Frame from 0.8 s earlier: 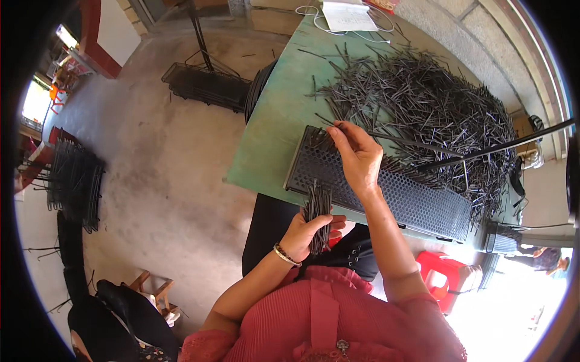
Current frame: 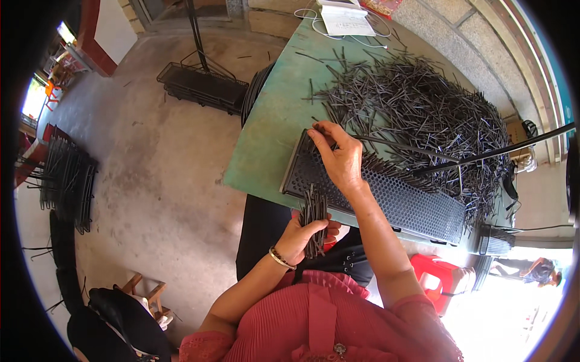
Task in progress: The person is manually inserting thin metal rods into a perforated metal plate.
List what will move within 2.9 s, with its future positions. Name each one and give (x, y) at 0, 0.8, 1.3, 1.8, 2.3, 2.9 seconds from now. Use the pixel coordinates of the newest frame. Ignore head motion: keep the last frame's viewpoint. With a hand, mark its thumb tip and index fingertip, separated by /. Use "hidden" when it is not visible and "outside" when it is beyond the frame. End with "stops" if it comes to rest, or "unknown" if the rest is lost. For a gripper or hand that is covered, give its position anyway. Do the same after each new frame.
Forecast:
single thin black rod: hidden hidden (325, 164) (341, 154) (332, 138) (327, 140)
right hand: (312, 134)/(318, 126) (312, 143)/(313, 131) (329, 172)/(331, 162) (346, 157)/(344, 155) (337, 141)/(337, 134) (334, 147)/(335, 139)

